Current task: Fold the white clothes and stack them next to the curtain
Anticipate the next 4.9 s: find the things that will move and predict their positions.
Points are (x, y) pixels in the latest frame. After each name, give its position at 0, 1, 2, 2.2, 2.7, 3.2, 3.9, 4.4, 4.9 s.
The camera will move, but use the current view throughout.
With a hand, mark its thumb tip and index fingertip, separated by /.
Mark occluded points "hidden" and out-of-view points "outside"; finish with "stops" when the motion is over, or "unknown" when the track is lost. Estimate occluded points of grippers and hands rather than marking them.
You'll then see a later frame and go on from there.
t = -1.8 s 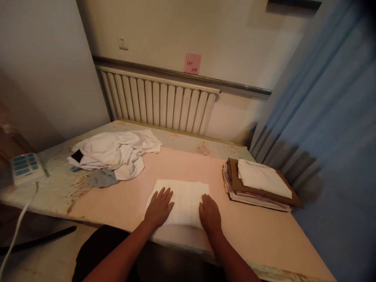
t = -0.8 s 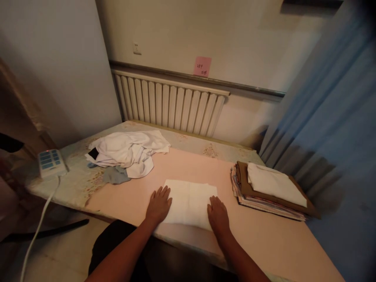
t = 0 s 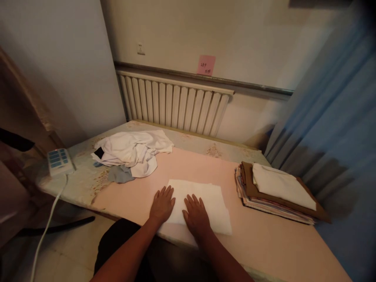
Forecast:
right hand: (185, 210)/(184, 199) (209, 211)/(209, 202) (220, 212)/(222, 205) (220, 212)/(222, 205) (218, 212)/(220, 204) (190, 208)/(189, 199) (200, 208)/(200, 198) stops

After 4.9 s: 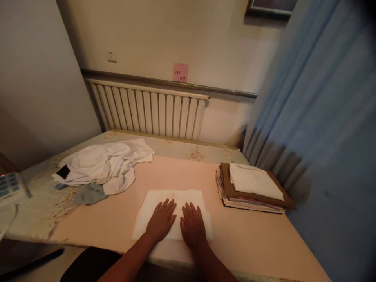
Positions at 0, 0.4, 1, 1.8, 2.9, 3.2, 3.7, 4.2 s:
left hand: (174, 216)/(177, 204) (167, 212)/(170, 201) (167, 211)/(170, 202) unknown

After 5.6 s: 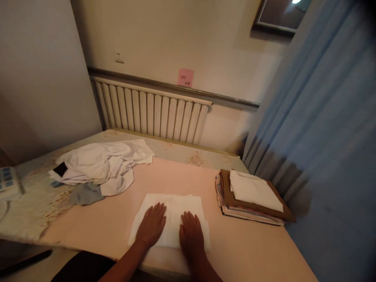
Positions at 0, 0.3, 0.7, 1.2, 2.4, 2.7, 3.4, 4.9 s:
folded white garment: (172, 220) (172, 220) (172, 220) (172, 220) (172, 220) (174, 215) (257, 174) (247, 186)
left hand: (164, 217)/(167, 207) (164, 217)/(167, 207) (164, 217)/(167, 207) (164, 217)/(167, 207) (146, 209)/(144, 215) unknown
right hand: (183, 225)/(181, 216) (183, 226)/(181, 216) (184, 226)/(180, 217) (184, 226)/(181, 216) (201, 223)/(201, 224) (204, 218)/(202, 213) (286, 181)/(282, 177) (251, 183)/(250, 177)

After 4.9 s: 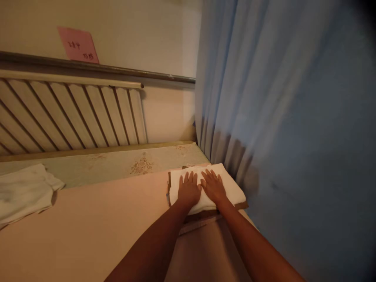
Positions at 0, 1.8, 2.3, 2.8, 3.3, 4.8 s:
white short-sleeved collared shirt: (23, 190) (23, 190) (23, 190) outside outside outside
left hand: (199, 183)/(196, 173) outside outside unknown

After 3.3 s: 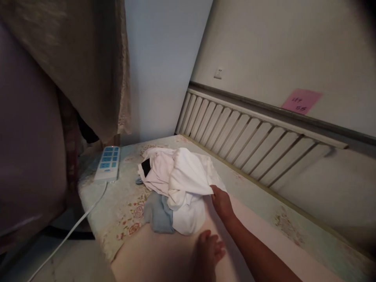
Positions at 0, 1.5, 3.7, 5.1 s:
white short-sleeved collared shirt: (189, 175) (238, 262) outside (250, 280)
left hand: (214, 233)/(211, 231) (223, 235)/(222, 230) (261, 280)/(261, 265) (245, 281)/(236, 281)
right hand: (211, 192)/(208, 190) outside unknown

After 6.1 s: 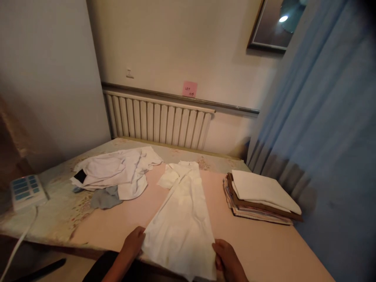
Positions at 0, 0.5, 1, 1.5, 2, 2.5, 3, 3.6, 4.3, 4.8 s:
white short-sleeved collared shirt: (182, 215) (182, 215) (183, 216) (184, 215) (183, 216) (193, 220) (191, 220) (191, 221) (190, 217) (190, 217)
left hand: (146, 232)/(146, 235) (139, 238)/(142, 241) (142, 237)/(143, 240) (142, 239)/(143, 244) (142, 239)/(142, 245) (141, 238)/(142, 243) (132, 244)/(134, 247) (124, 264)/(129, 260) (133, 254)/(132, 252) (172, 233)/(174, 219)
right hand: (211, 242)/(213, 251) (215, 254)/(218, 258) (219, 253)/(220, 258) (177, 266)/(178, 252) (211, 238)/(206, 241) (264, 264)/(260, 264) (262, 268)/(257, 266) (262, 270)/(256, 264) (249, 249)/(245, 241) (216, 238)/(217, 225)

